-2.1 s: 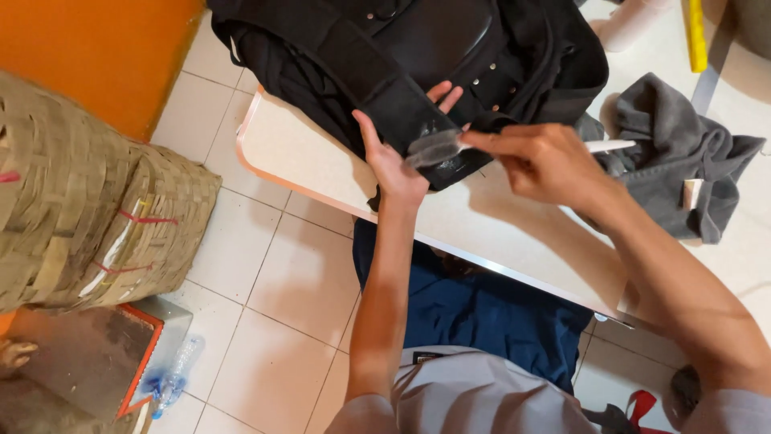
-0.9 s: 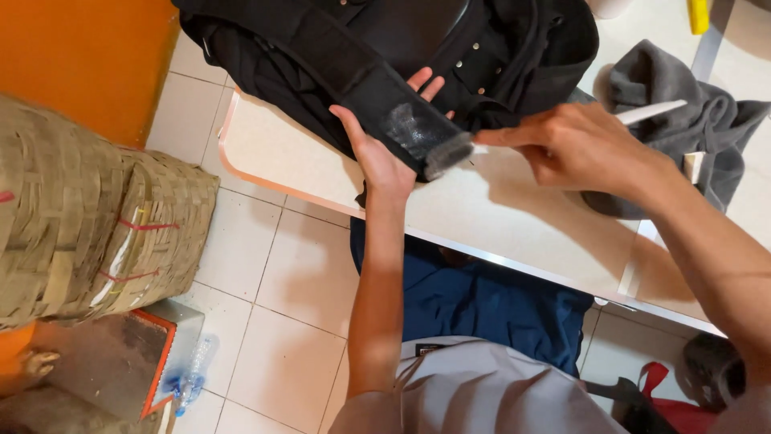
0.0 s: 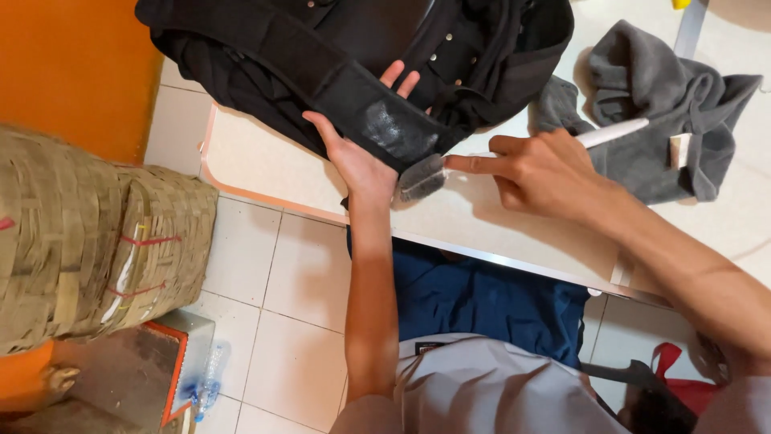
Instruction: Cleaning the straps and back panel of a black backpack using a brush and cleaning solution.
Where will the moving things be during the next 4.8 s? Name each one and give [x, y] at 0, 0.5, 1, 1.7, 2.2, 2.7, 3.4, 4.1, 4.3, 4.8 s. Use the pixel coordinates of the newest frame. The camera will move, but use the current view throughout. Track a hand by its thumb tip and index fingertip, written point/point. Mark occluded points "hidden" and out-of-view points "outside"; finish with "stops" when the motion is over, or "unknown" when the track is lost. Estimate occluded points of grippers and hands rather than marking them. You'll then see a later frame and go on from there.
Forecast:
white-handled scrub brush: [524, 156] [488, 99] [531, 101] [497, 122] [485, 120] [472, 117] [500, 133] [455, 110] [503, 144] [509, 124]
left hand: [305, 113]/[377, 64] [308, 107]/[394, 67] [310, 109]/[398, 72] [309, 108]/[399, 71] [311, 104]/[391, 65] [313, 97]/[402, 65] [315, 97]/[391, 66] [314, 99]/[381, 72] [315, 99]/[381, 70] [317, 97]/[387, 66]
right hand: [517, 164]/[449, 145] [480, 113]/[417, 85] [521, 116]/[466, 90] [499, 144]/[446, 97] [485, 132]/[438, 85] [479, 136]/[422, 92] [511, 154]/[444, 122] [447, 127]/[393, 92] [502, 160]/[450, 129] [497, 145]/[440, 106]

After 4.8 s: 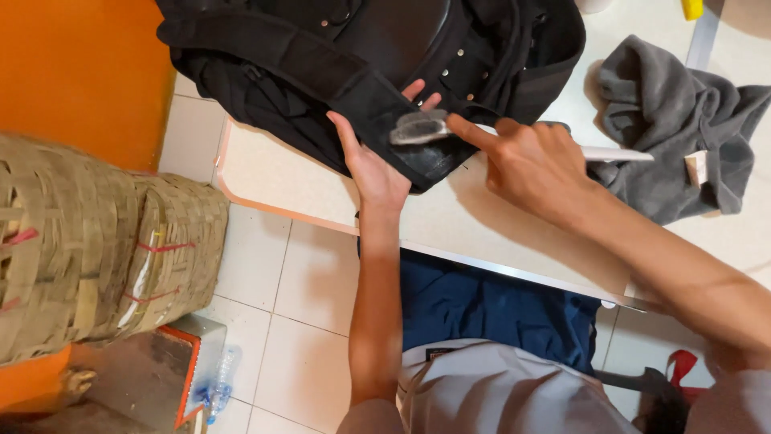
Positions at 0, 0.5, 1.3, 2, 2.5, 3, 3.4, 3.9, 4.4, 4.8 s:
white-handled scrub brush: [520, 141] [572, 149] [546, 142] [530, 159] [660, 145] outside outside hidden hidden hidden
gray cloth: [672, 130] [672, 130] [672, 130] [672, 130] [672, 130] [672, 130] [662, 123] [549, 133] [570, 146] [583, 148]
black backpack: [371, 59] [369, 59] [369, 61] [365, 51] [353, 24] [361, 41] [358, 63] [365, 44] [372, 84] [372, 83]
left hand: [328, 113]/[396, 82] [328, 110]/[396, 73] [328, 111]/[403, 76] [328, 110]/[394, 74] [334, 115]/[391, 73] [337, 120]/[407, 89] [331, 119]/[407, 96] [337, 119]/[379, 84] [333, 121]/[405, 100] [332, 122]/[400, 96]
right hand: [506, 157]/[449, 120] [547, 165]/[492, 131] [527, 158]/[469, 122] [511, 172]/[460, 135] outside outside [577, 201]/[572, 164] [400, 135]/[378, 112] [457, 182]/[427, 176] [517, 131]/[465, 132]

